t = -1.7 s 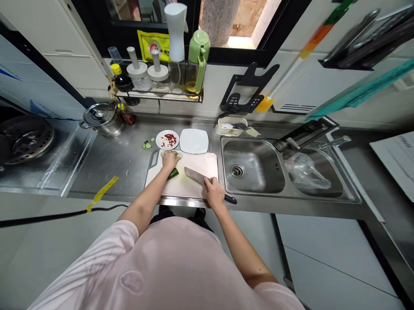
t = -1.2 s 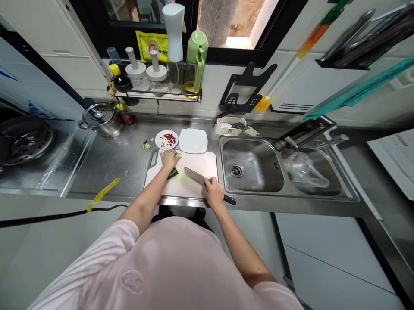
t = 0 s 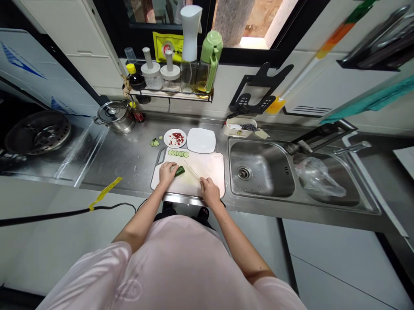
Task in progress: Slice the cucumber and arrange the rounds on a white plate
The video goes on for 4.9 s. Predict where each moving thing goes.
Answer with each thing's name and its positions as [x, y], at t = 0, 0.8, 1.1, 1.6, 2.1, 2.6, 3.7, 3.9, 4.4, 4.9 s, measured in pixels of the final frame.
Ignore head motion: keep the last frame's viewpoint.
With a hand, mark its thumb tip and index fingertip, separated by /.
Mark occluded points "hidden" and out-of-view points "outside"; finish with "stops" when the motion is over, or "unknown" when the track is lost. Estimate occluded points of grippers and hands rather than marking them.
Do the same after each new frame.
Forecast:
kitchen knife with black handle: [199, 178] [195, 176] [194, 177] [190, 175] [191, 178] [190, 177] [188, 177] [187, 173] [188, 176] [186, 173]
right hand: [201, 182]/[200, 179] [197, 182]/[198, 183] [195, 180]/[196, 181] [192, 181]/[193, 181] [195, 185]/[194, 184] [194, 184]/[193, 183] [194, 183]/[191, 182] [192, 180]/[189, 178] [194, 182]/[191, 181] [191, 180]/[189, 178]

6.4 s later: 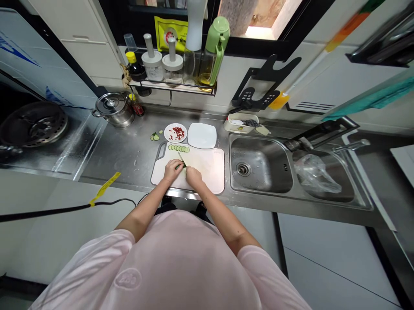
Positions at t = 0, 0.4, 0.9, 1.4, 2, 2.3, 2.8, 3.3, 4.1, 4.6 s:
kitchen knife with black handle: [186, 167] [186, 166] [189, 172] [185, 166] [188, 171] [187, 167] [188, 171] [192, 176] [202, 170] [200, 171]
right hand: [190, 173]/[188, 171] [190, 171]/[187, 170] [195, 180]/[191, 178] [189, 171]/[187, 170] [194, 180]/[191, 178] [191, 175]/[188, 173] [193, 179]/[190, 177] [197, 184]/[195, 183] [208, 172]/[205, 165] [205, 173]/[202, 167]

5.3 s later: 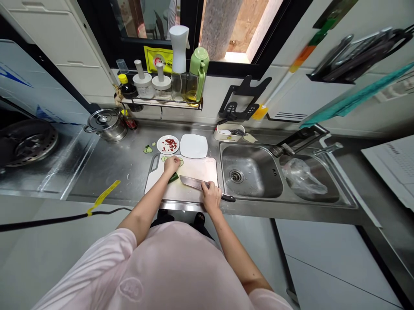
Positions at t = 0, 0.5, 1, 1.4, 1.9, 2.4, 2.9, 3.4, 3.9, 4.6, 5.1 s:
kitchen knife with black handle: [199, 184] [200, 185] [202, 183] [198, 182] [201, 181] [202, 182] [204, 183] [205, 184] [201, 184] [187, 187] [187, 188]
dark green cucumber piece: [173, 178] [173, 178] [173, 178] [172, 177] [144, 165] [144, 166] stops
round cucumber slice: [179, 161] [182, 159] [182, 161] [182, 161] [182, 161] [182, 161] [182, 161] [182, 160] [178, 168] [173, 174] [173, 174]
left hand: [179, 162]/[179, 161] [180, 159]/[182, 158] [179, 164]/[179, 163] [174, 183]/[174, 173] [148, 167]/[142, 161] [150, 166]/[140, 161] [178, 163]/[176, 159] [183, 161]/[183, 158] [176, 167]/[175, 166] [169, 173]/[169, 171] [170, 172]/[168, 171]
right hand: [206, 190]/[202, 182] [207, 191]/[203, 183] [208, 191]/[205, 184] [202, 188]/[201, 183] [203, 186]/[203, 186] [204, 186]/[203, 186] [205, 187]/[205, 187] [206, 188]/[205, 188] [202, 188]/[201, 188] [190, 190]/[191, 191] [192, 192]/[191, 193]

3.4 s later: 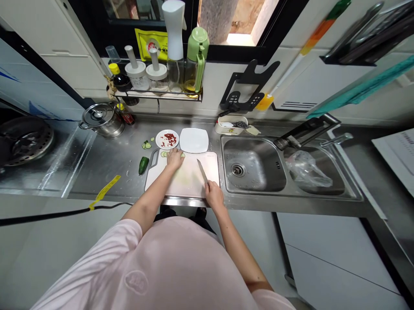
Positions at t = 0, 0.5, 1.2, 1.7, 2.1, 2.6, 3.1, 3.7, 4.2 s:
kitchen knife with black handle: [206, 179] [202, 179] [188, 182] [187, 184] [186, 184] [183, 180] stops
round cucumber slice: [182, 155] [178, 163] [173, 170] stops
left hand: [183, 157]/[183, 153] [176, 163]/[175, 162] [169, 169]/[169, 167] stops
right hand: [207, 184]/[206, 183] [203, 183]/[202, 183] [190, 186]/[191, 187] [192, 188]/[191, 188] [193, 191]/[190, 190] [191, 187]/[187, 186] stops

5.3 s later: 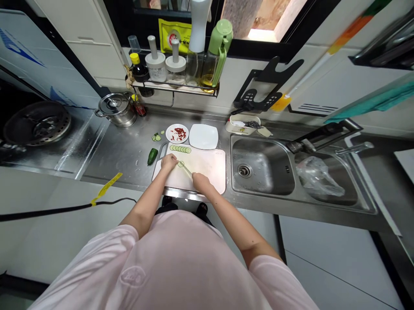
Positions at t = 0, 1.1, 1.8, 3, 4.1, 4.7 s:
kitchen knife with black handle: [190, 173] [196, 181] [206, 178] stops
round cucumber slice: [181, 164] [181, 164] [180, 161] [171, 154] stops
left hand: [178, 162]/[176, 160] [180, 164]/[181, 161] [179, 160]/[177, 159] [168, 154]/[170, 153] [188, 151]/[189, 148] [186, 155]/[186, 153]
right hand: [196, 181]/[193, 179] [202, 190]/[199, 187] [208, 184]/[208, 186] stops

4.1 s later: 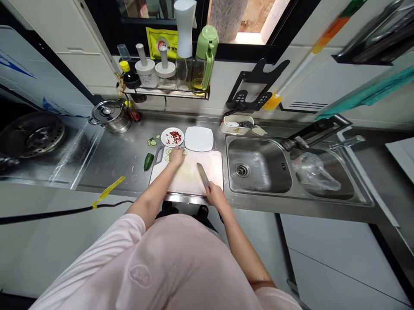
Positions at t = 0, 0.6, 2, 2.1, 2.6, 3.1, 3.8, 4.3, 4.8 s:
kitchen knife with black handle: [206, 181] [204, 180] [193, 183] [193, 183] [192, 182] [190, 178] [188, 177] [188, 177] [191, 180]
round cucumber slice: [184, 152] [183, 159] [181, 168] stops
left hand: [184, 154]/[184, 151] [181, 159]/[182, 157] [176, 166]/[177, 164] stops
right hand: [208, 187]/[208, 188] [207, 186]/[206, 187] [199, 191]/[197, 189] [199, 191]/[197, 189] [198, 191]/[196, 189] [195, 186]/[192, 184] [194, 186]/[192, 183] [194, 186]/[191, 183] [197, 189]/[195, 186]

